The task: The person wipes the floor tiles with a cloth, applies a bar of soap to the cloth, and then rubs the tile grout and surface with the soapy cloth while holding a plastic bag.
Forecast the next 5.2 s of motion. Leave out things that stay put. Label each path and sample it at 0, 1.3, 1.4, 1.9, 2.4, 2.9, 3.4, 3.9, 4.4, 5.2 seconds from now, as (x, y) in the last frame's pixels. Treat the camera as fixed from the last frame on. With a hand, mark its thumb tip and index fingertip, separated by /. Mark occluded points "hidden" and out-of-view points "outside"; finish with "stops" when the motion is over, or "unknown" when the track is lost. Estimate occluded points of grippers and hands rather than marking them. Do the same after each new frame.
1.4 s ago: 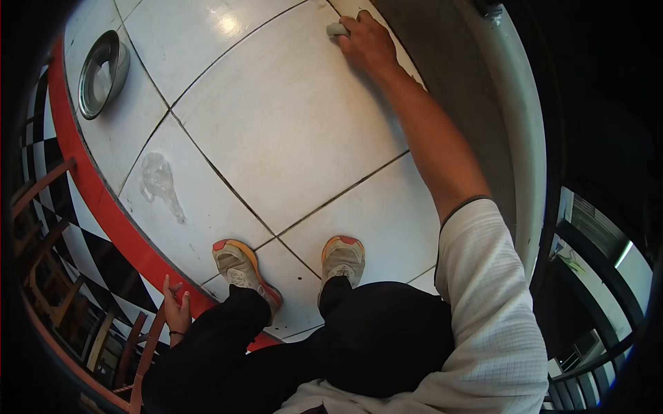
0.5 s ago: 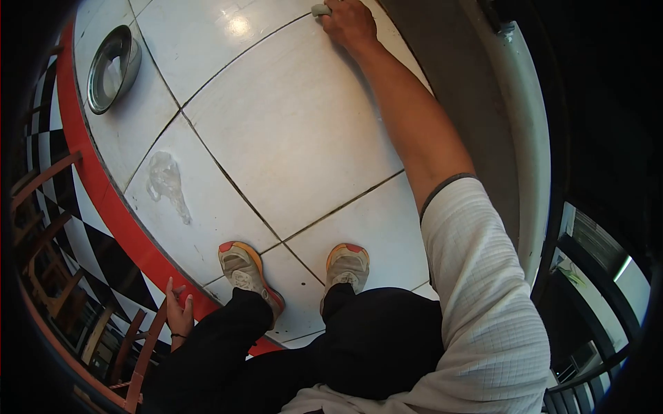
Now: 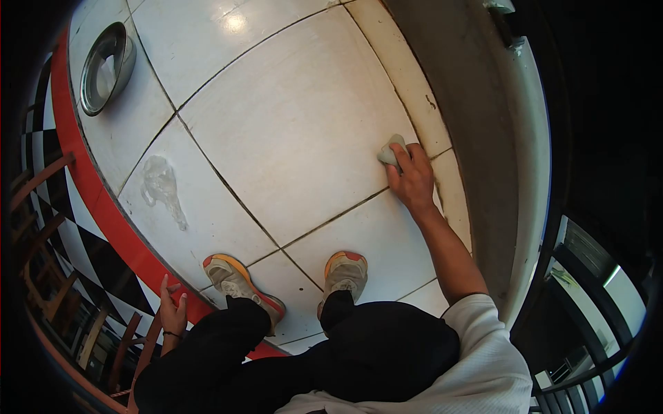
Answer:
pale green cloth: (393, 151) (322, 33) (312, 17) (381, 170) (290, 20) (370, 169) (284, 30) (363, 174) (278, 37) (352, 144)
left hand: (184, 297)/(165, 274) (184, 302)/(163, 282) (186, 301)/(165, 281) (186, 296)/(167, 275) (208, 310)/(194, 297) (189, 300)/(174, 282) (205, 309)/(188, 294) (189, 299)/(172, 281) (197, 312)/(174, 296) (190, 288)/(165, 267)
right hand: (391, 166)/(393, 146) (324, 42)/(326, 27) (316, 29)/(320, 18) (381, 184)/(381, 162) (296, 32)/(296, 17) (371, 187)/(370, 166) (289, 40)/(290, 24) (363, 187)/(364, 170) (286, 47)/(295, 35) (367, 170)/(401, 130)

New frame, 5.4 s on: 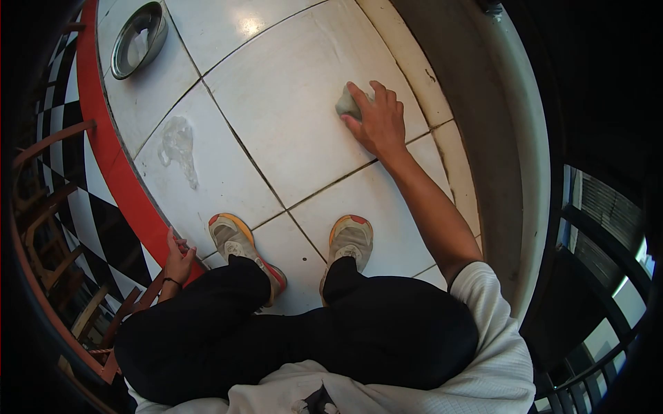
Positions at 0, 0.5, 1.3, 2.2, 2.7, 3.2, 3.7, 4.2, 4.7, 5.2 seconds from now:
pale green cloth: (349, 103) (353, 102) (351, 107) (353, 111) (363, 109) (357, 119) (359, 137) (358, 141) (354, 143) (365, 139)
white soap bar: hidden hidden (328, 107) (328, 103) (328, 95) (325, 102) (336, 118) (332, 118) (330, 120) (343, 117)
left hand: (191, 248)/(169, 227) (193, 255)/(168, 234) (331, 132)/(288, 86) (343, 126)/(307, 97) (334, 114)/(307, 89) (337, 121)/(308, 93) (346, 137)/(322, 113) (342, 137)/(318, 114) (337, 137)/(317, 122) (349, 134)/(327, 111)
right hand: (350, 117)/(352, 88) (359, 105)/(357, 91) (367, 110)/(354, 91) (380, 115)/(364, 91) (393, 110)/(384, 91) (397, 119)/(363, 99) (366, 147)/(362, 83) (358, 151)/(346, 104) (348, 148)/(334, 119) (361, 139)/(348, 115)

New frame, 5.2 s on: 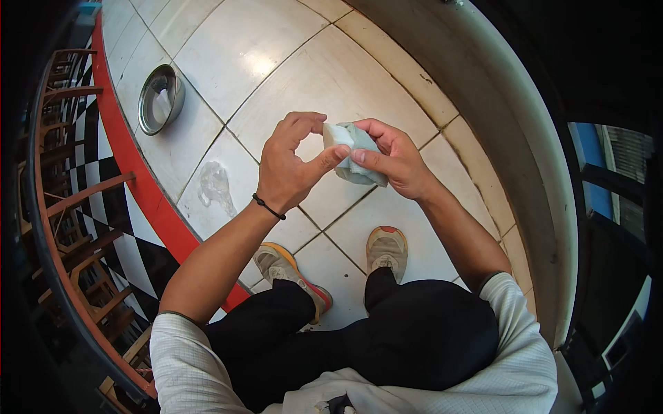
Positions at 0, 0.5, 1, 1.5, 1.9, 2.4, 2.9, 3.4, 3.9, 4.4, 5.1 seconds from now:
pale green cloth: (360, 151) (413, 139) (358, 174) (361, 144) (384, 111) (319, 131) (315, 211) (310, 149) (293, 120) (282, 152) (269, 151)
left hand: (343, 150)/(326, 134) (223, 240)/(215, 221) (246, 249)/(244, 236) (247, 258)/(243, 248) (265, 285)/(269, 309) (250, 296)/(248, 311) (251, 305)/(256, 301) (181, 353)/(217, 351) (162, 300)/(195, 296) (240, 292)/(245, 290) unknown
right hand: (353, 152)/(342, 134) (411, 147)/(416, 126) (366, 188)/(359, 164) (365, 155)/(362, 132) (382, 118)/(384, 100) (324, 139)/(320, 122) (328, 215)/(307, 201) (309, 157)/(303, 140) (298, 125)/(290, 111) (293, 155)/(277, 145) (280, 153)/(266, 143)

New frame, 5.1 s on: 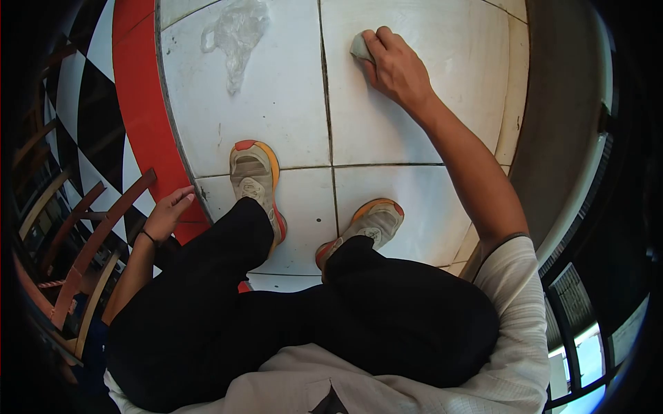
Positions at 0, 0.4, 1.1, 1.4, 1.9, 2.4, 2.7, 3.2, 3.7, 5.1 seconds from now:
pale green cloth: (360, 48) (348, 146) (339, 98) (338, 57) (330, 113) (369, 60) (331, 183) (397, 159) (487, 167) (476, 153)
right hand: (368, 60)/(366, 38) (361, 157)/(347, 138) (356, 106)/(341, 88) (351, 69)/(342, 48) (344, 128)/(333, 106) (364, 82)/(375, 66) (328, 197)/(336, 176) (384, 168)/(405, 160) (477, 164)/(488, 169) (470, 149)/(484, 152)

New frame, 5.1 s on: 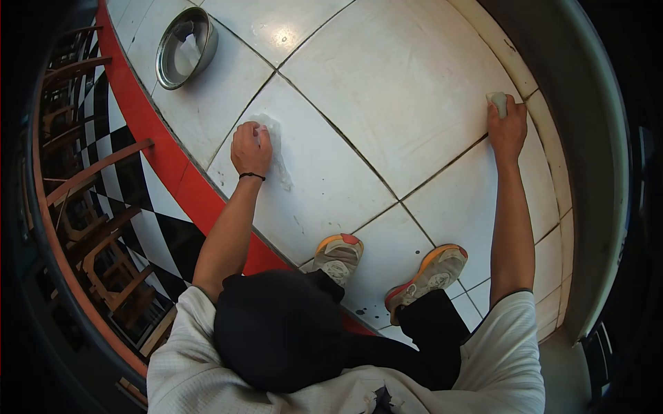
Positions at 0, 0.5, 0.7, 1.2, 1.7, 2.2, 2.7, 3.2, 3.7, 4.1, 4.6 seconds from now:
pale green cloth: (498, 103) (490, 89) (500, 78) (487, 67) (413, 101) (426, 69) (430, 5) (401, 7) (351, 49) (329, 36) (314, 33)
left hand: (261, 129)/(255, 126) (289, 115)/(281, 112) stops
right hand: (491, 104)/(503, 97) (483, 92)/(495, 80) (493, 77)/(510, 72) (479, 72)/(492, 60) (411, 119)/(421, 88) (420, 83)/(434, 60) (423, 14)/(434, 2) (400, 16)/outside (356, 64)/(353, 38) (329, 49)/(333, 27) (323, 39)/(326, 22)

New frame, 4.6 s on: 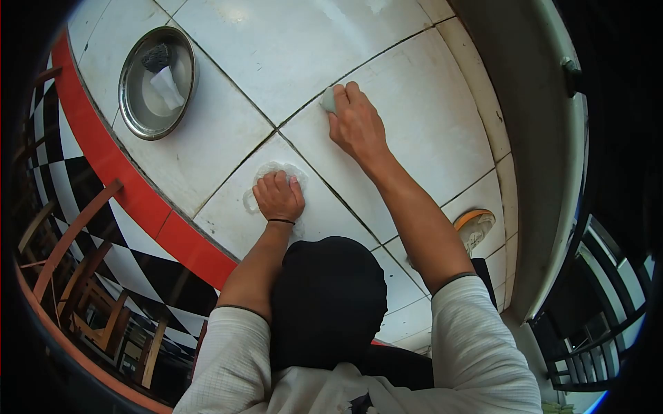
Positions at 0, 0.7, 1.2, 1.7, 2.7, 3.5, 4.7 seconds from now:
pale green cloth: (329, 99) (340, 94) (342, 103) (340, 132) (310, 117) (286, 138) (290, 133)
right hand: (338, 108)/(345, 88) (342, 107)/(348, 82) (342, 115)/(350, 93) (341, 143)/(346, 121) (314, 130)/(316, 106) (292, 147)/(293, 121) (298, 149)/(295, 122)

